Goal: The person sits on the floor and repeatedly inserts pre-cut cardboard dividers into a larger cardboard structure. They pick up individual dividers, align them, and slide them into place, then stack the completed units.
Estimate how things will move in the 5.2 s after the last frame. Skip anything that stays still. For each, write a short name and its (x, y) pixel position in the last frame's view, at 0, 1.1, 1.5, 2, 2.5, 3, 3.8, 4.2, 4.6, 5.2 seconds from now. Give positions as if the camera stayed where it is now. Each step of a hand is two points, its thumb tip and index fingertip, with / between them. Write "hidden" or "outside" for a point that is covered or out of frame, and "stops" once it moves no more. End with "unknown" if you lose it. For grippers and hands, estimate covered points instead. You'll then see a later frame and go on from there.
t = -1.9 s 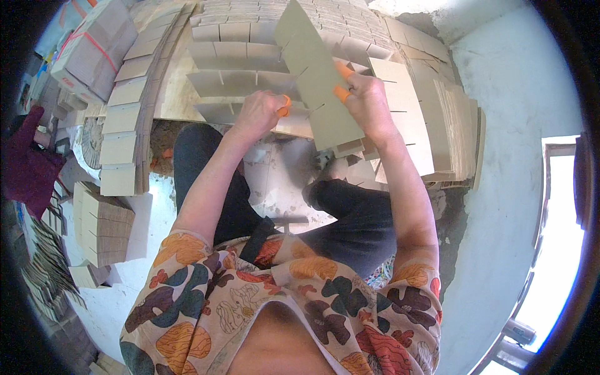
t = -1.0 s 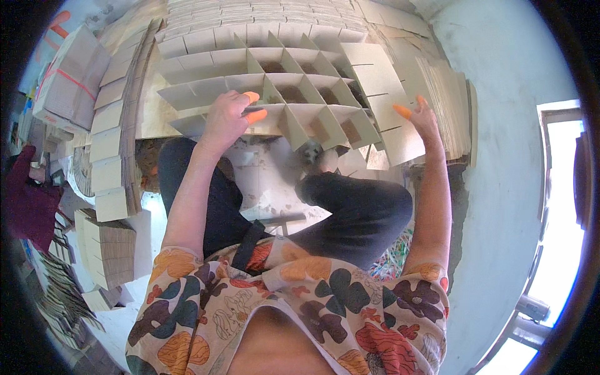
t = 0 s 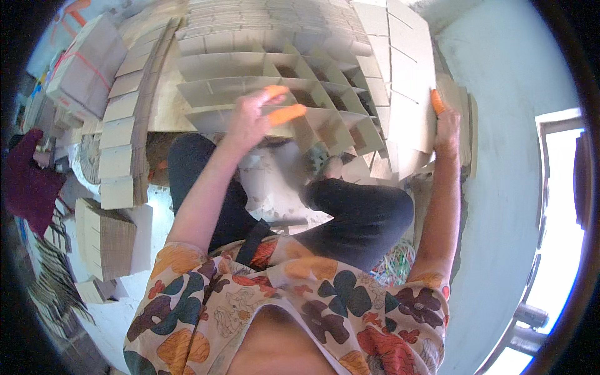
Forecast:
cardboard partition grid: (281, 94) (281, 94) (281, 94) (281, 94) (281, 94) (281, 94) (281, 94) (281, 94) (281, 94) (265, 97)
short slotted cardboard divider: (411, 75) (246, 66) (247, 65) (247, 66) (242, 75) (237, 82) (234, 89) (240, 103) hidden hidden
short slotted cardboard divider: (382, 61) (189, 112) (197, 109) (201, 108) (203, 107) (203, 108) (204, 109) (202, 106) (211, 85) (220, 72)
left hand: (293, 111)/(285, 91) (160, 113)/(169, 102) (169, 108)/(178, 99) (173, 107)/(181, 98) (174, 106)/(182, 100) (175, 106)/(182, 100) (174, 107)/(181, 100) (170, 107)/(178, 98) (173, 106)/(178, 98) (208, 114)/(206, 108)
right hand: (436, 96)/(429, 102) (279, 62)/(279, 39) (276, 57)/(278, 36) (273, 59)/(269, 43) (265, 68)/(260, 52) (262, 82)/(264, 69) (262, 86)/(260, 85) (253, 97)/(257, 84) (253, 123)/(257, 80) (256, 99)/(249, 69)

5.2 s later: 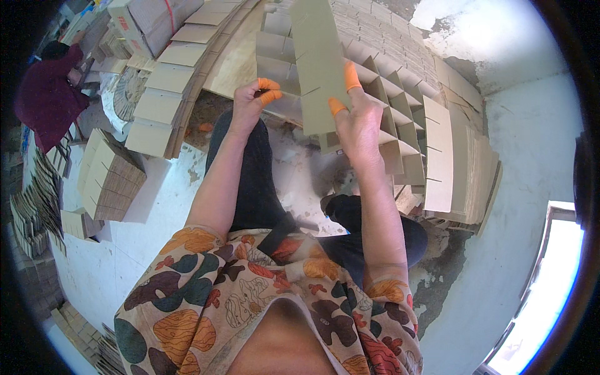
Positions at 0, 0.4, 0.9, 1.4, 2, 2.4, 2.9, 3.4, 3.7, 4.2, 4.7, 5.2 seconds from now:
cardboard partition grid: (342, 103) (339, 101) (341, 99) (353, 107) (368, 101) (362, 109) (362, 78) (177, 22) (170, 66) (202, 47) stops
short slotted cardboard divider: (319, 64) (302, 72) (294, 79) (290, 92) hidden hidden hidden hidden hidden hidden hidden hidden
short slotted cardboard divider: (438, 153) (438, 153) (438, 153) (438, 153) (438, 153) (424, 163) (461, 170) (479, 160) (461, 148) (397, 83) (460, 100) (452, 98)
long slotted cardboard strip: hidden hidden hidden hidden hidden hidden hidden hidden hidden (347, 49) (360, 62) (370, 68)
left hand: (277, 95)/(278, 89) (278, 95)/(278, 89) (279, 96)/(279, 89) (277, 107)/(273, 80) (325, 97)/(348, 72) (336, 94)/(333, 86) (288, 71)/(291, 60) (165, 30)/(162, 28) (213, 41)/(196, 43) (372, 59)/(374, 59) (401, 78)/(407, 67) (404, 89)/(407, 87)
right hand: (341, 102)/(346, 73) (317, 104)/(318, 80) (307, 95)/(306, 75) (306, 114)/(320, 90) (370, 123)/(385, 101) (441, 172)/(445, 168) (483, 185)/(483, 197) (484, 170)/(479, 175) (477, 167)/(478, 162) (400, 129)/(419, 108) (447, 128)/(469, 122) (441, 123)/(464, 113)

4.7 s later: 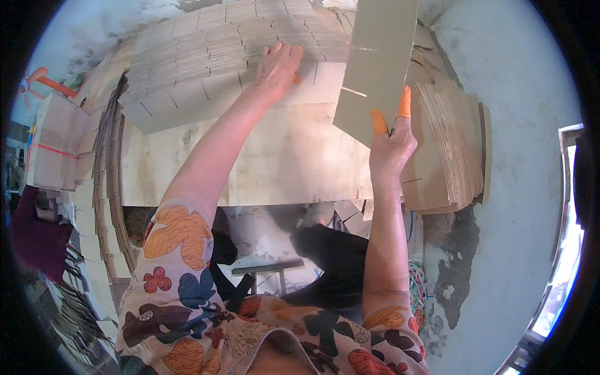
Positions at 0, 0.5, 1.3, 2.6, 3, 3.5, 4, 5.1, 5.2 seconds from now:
short slotted cardboard divider: (377, 66) (359, 73) (357, 75) (349, 74) (351, 77) (355, 84) (361, 87) (349, 89) (350, 88)
long slotted cardboard strip: (234, 92) (245, 93) (296, 132) (294, 141) (295, 145) (299, 151) (298, 152) (290, 164) (290, 164)
long slotted cardboard strip: hidden hidden (232, 89) (234, 94) (244, 101) (254, 100) (290, 104) (293, 115) (294, 115)
left hand: (298, 73)/(296, 57) (305, 88)/(306, 84) (314, 75)/(304, 53) (308, 70)/(312, 63) (318, 76)/(319, 70) (323, 80)/(324, 77) (344, 94)/(335, 85) (297, 58)/(300, 54) (298, 55)/(300, 55)
right hand: (379, 114)/(408, 89) (365, 115)/(391, 84) (359, 132)/(376, 100) (359, 140)/(370, 103) (356, 141)/(370, 108) (362, 150)/(371, 118) (363, 153)/(373, 119) (360, 166)/(364, 138) (361, 168)/(365, 140)

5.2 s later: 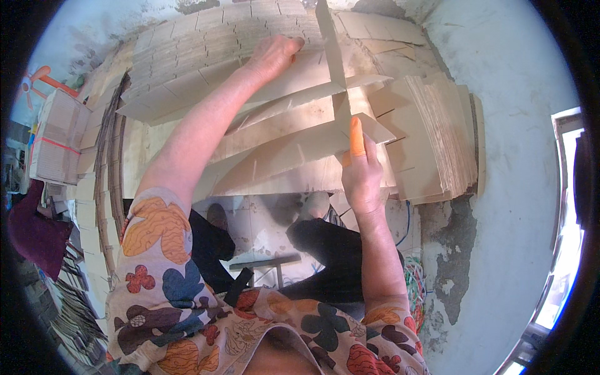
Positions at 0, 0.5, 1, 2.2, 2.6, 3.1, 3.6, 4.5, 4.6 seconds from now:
short slotted cardboard divider: (337, 80) (338, 87) (331, 113) (335, 142) (335, 142) (335, 142) (335, 142) hidden hidden
long slotted cardboard strip: (281, 153) (279, 158) (267, 177) (268, 183) (267, 182) (267, 179) (261, 184) (233, 174) (233, 174)
long slotted cardboard strip: (281, 103) (279, 111) (264, 141) (197, 167) stops
long slotted cardboard strip: (223, 80) (226, 84) (225, 87) (194, 128) stops
bunch of slotted cardboard dividers: hidden hidden hidden (406, 132) (401, 128) (401, 127) (402, 130) (348, 138) (347, 138)
left hand: (289, 53)/(291, 53) (291, 52)/(292, 44) (288, 64)/(287, 59) (238, 186)/(228, 160) (265, 180)/(260, 157) (262, 180)/(257, 164) (256, 186)/(250, 178) (290, 125)/(278, 90) (285, 131)/(274, 98)
right hand: (351, 156)/(353, 129) (353, 158)/(356, 127) (351, 175)/(349, 141) (412, 162)/(436, 153) (412, 161)/(419, 152) (420, 165)/(429, 152) (417, 155)/(430, 148) (392, 152)/(394, 146) (393, 152)/(395, 146)

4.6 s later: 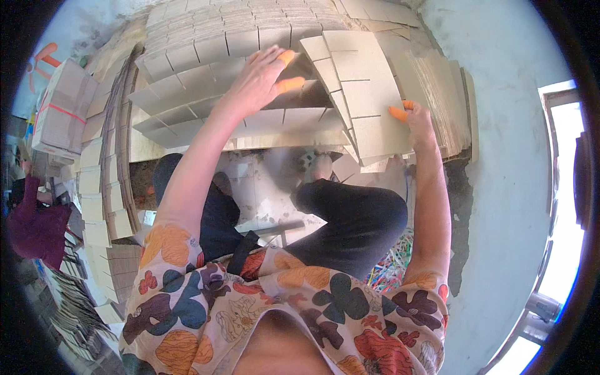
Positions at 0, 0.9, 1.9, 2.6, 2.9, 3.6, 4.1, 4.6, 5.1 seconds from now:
long slotted cardboard strip: (248, 124) (238, 128) (235, 127) (233, 126) (236, 125) (237, 126) (238, 133) stops
short slotted cardboard divider: (369, 94) (324, 73) (298, 73) (288, 82) (291, 84) (297, 93) (303, 96) (292, 118) (292, 118)
short slotted cardboard divider: hidden hidden hidden (359, 84) (359, 84) (359, 84) (359, 84) (359, 84) (382, 75)
left hand: (299, 83)/(289, 56) (294, 124)/(290, 108) (296, 119)/(294, 112) (295, 116)/(293, 111) (293, 115)/(291, 109) (287, 115)/(287, 111) (292, 121)/(289, 114) (294, 124)/(287, 112) (263, 126)/(254, 112)
right hand: (393, 110)/(395, 106) (379, 87)/(385, 60) (357, 88)/(358, 62) (332, 91)/(338, 86) (334, 92)/(337, 88) (332, 107)/(329, 95) (339, 104)/(333, 91) (379, 90)/(394, 74) (414, 83)/(415, 78)

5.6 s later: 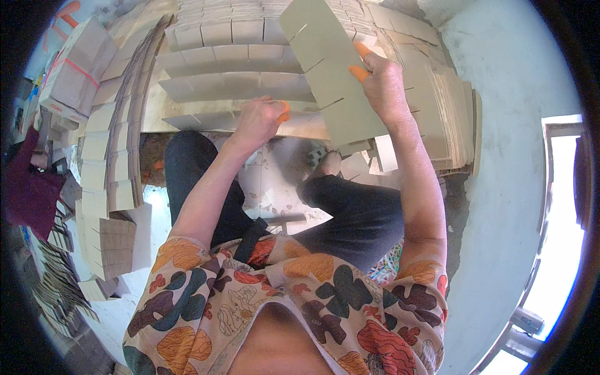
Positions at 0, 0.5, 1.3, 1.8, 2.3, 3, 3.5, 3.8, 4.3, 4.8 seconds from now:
bunch of slotted cardboard dividers: (384, 145) (384, 145) (384, 145) (384, 145) (384, 145) (375, 101) (366, 104) (365, 90) stops
short slotted cardboard divider: (333, 75) (322, 73) (307, 81) (306, 88) (304, 95) (304, 95) (304, 95) (304, 95) hidden hidden
short slotted cardboard divider: hidden hidden (384, 97) (384, 97) (384, 97) (397, 100) (391, 105) (417, 69) (284, 77) (262, 78)
left hand: (286, 118)/(283, 113) (286, 114)/(284, 110) (284, 109)/(283, 107) (288, 111)/(286, 106) (282, 118)/(277, 101) (266, 115)/(260, 102) (259, 113)/(250, 99) (243, 110)/(234, 96) (247, 114)/(242, 111) (247, 109)/(244, 106)
right hand: (351, 68)/(358, 43) (339, 66)/(342, 44) (319, 86)/(318, 66) (331, 108)/(325, 95) (398, 100)/(414, 91) (420, 105)/(417, 107) (418, 100)/(417, 102) (447, 81)/(445, 82) (337, 64)/(343, 38) (295, 65)/(292, 47)

